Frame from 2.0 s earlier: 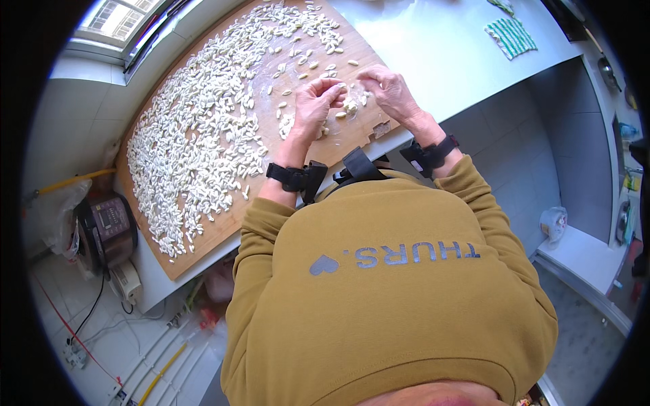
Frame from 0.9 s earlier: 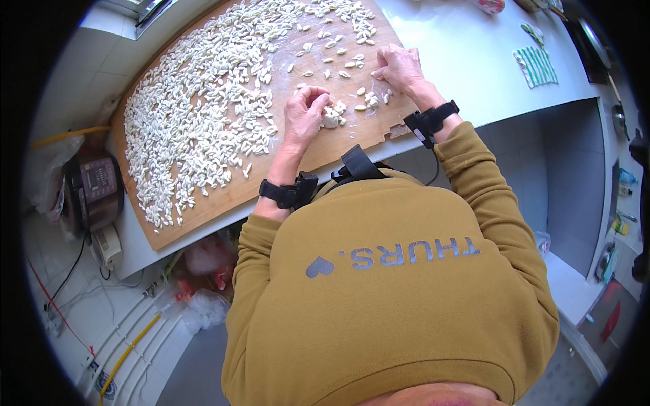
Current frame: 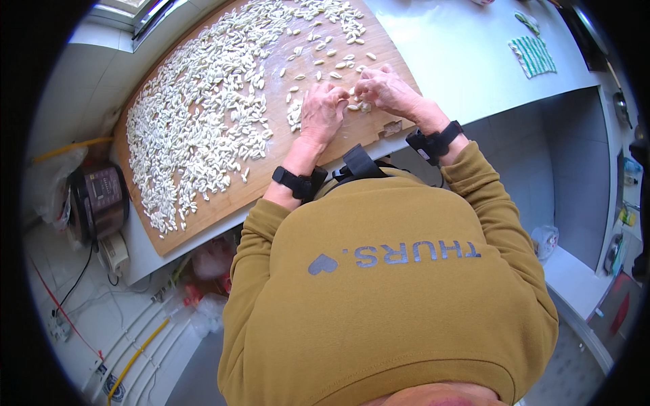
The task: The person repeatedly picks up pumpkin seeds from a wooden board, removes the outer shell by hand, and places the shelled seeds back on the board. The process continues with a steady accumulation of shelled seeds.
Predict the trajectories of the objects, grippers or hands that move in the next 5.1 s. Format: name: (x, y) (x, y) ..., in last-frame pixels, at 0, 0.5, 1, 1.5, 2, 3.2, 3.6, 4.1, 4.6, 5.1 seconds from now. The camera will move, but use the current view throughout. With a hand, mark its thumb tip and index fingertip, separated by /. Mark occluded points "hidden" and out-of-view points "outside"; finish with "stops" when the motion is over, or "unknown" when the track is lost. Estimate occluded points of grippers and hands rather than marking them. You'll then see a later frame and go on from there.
left hand: (347, 104)/(347, 98) (339, 92)/(338, 90) (358, 79)/(358, 72) (369, 72)/(370, 70) (329, 72)/(331, 62) (342, 85)/(334, 77) (336, 73)/(343, 70) (326, 74)/(333, 68) (317, 68)/(324, 69) (348, 101)/(352, 98)
right hand: (363, 94)/(360, 94) (370, 72)/(369, 72) (376, 68)/(373, 66) (397, 75)/(393, 74) (374, 77)/(377, 74) (385, 83)/(384, 82) (404, 75)/(396, 69) (395, 96)/(389, 95) (388, 121)/(378, 118) (378, 105)/(375, 100)

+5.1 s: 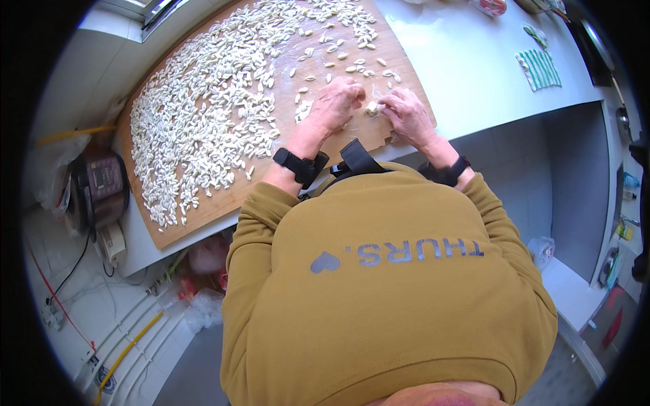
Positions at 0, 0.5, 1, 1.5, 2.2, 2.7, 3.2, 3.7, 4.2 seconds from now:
small white dough lump: (372, 108) (371, 108) (366, 95) (360, 97) (374, 110) (374, 110) (374, 110) (374, 110) (373, 101)
left hand: (356, 105)/(360, 103) (356, 98)/(364, 92) (363, 97)/(361, 96) (358, 95)/(357, 92) (367, 90)/(367, 91) (357, 95)/(352, 91) (357, 87)/(351, 81) (333, 69)/(346, 65) (368, 107)/(370, 100)
right hand: (386, 110)/(383, 105) (379, 109)/(376, 104) (380, 96)/(377, 95) (381, 95)/(378, 91) (375, 94)/(374, 96) (379, 92)/(378, 92) (374, 81)/(380, 78) (398, 75)/(387, 66) (375, 104)/(376, 101)

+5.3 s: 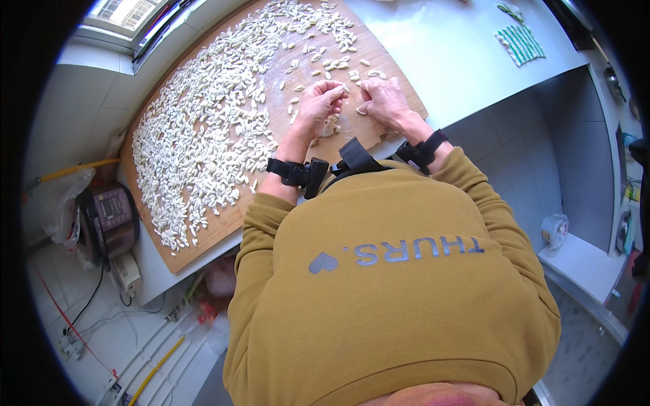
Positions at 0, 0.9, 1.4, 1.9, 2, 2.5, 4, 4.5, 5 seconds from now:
small white seed-shaped piece: (344, 88) (343, 85) (342, 83) (356, 90) (357, 91) (342, 94) (357, 95) (353, 92) (349, 90)
left hand: (342, 88)/(345, 88) (334, 65)/(342, 68) (337, 82)/(337, 72) (354, 89)/(350, 77) (353, 90)/(351, 78) (338, 88)/(341, 82) (350, 92)/(354, 77) (347, 90)/(349, 89) (347, 91)/(348, 88)
right hand: (361, 109)/(369, 103) (384, 93)/(371, 91) (364, 81)/(353, 75) (358, 96)/(360, 91) (359, 97)/(361, 93) (367, 105)/(367, 104) (359, 97)/(357, 92) (366, 96)/(363, 94) (377, 99)/(381, 96)

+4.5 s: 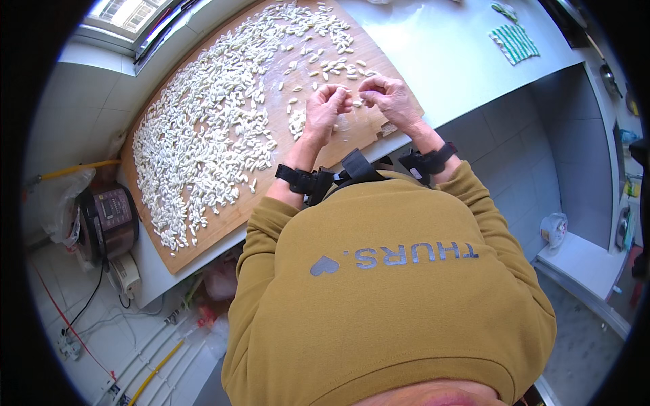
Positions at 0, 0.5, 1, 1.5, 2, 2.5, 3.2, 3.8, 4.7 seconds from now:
small white seed-shaped piece: (350, 92) (346, 90) (352, 92) (357, 102) (368, 91) (365, 96) hidden hidden hidden
left hand: (344, 90)/(346, 89) (344, 91)/(345, 88) (351, 96)/(351, 93) (354, 93)/(356, 94) (350, 86)/(358, 85) (359, 92)/(362, 91) (339, 87)/(344, 87) (348, 93)/(352, 92) (377, 93)/(379, 90)
right hand: (362, 95)/(360, 94) (373, 99)/(377, 96) (362, 91)/(357, 90) (364, 96)/(363, 93) (375, 85)/(373, 81) (370, 88)/(367, 84) (379, 109)/(383, 108) (380, 91)/(373, 87) (378, 97)/(380, 100)

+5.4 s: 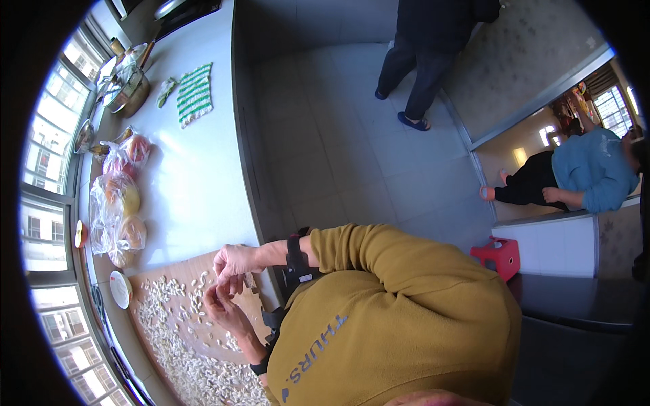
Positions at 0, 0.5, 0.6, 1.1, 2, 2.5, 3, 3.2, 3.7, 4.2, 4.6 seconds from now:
left hand: (216, 286)/(220, 286) (219, 287)/(216, 282) (219, 287)/(218, 284) (220, 289)/(223, 290) (208, 302)/(211, 304) (218, 304)/(216, 302) (227, 301)/(225, 301) (225, 300)/(221, 304) (215, 296)/(213, 295) (215, 326)/(219, 323) (233, 339)/(233, 335)
right hand: (221, 284)/(224, 281) (223, 286)/(220, 284) (222, 286)/(220, 283) (223, 288)/(222, 286) (220, 277)/(220, 275) (230, 265)/(230, 264) (233, 264)/(230, 262) (230, 261)/(224, 255) (219, 250)/(217, 257) (252, 282)/(243, 291) (202, 291)/(188, 299)

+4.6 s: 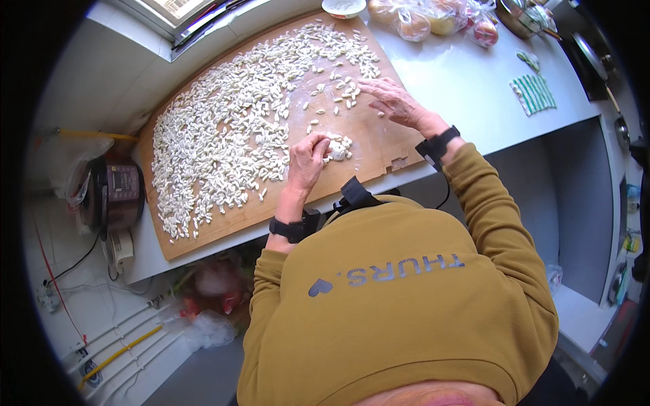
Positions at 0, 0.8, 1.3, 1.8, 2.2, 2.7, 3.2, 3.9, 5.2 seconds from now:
left hand: (324, 141)/(328, 140) (300, 164)/(305, 162) (295, 177)/(300, 175) (292, 182)/(296, 180) (289, 182)/(293, 180) (283, 183)/(287, 180) (273, 186)/(278, 183) (302, 148)/(306, 142) (317, 140)/(315, 130)
right hand: (374, 106)/(363, 90) (381, 98)/(373, 94) (357, 97)/(342, 90) (346, 90)/(339, 82) (334, 111)/(315, 111) (319, 96)/(304, 89) (320, 83)/(315, 71) (361, 79)/(350, 79) (345, 115)/(341, 115)

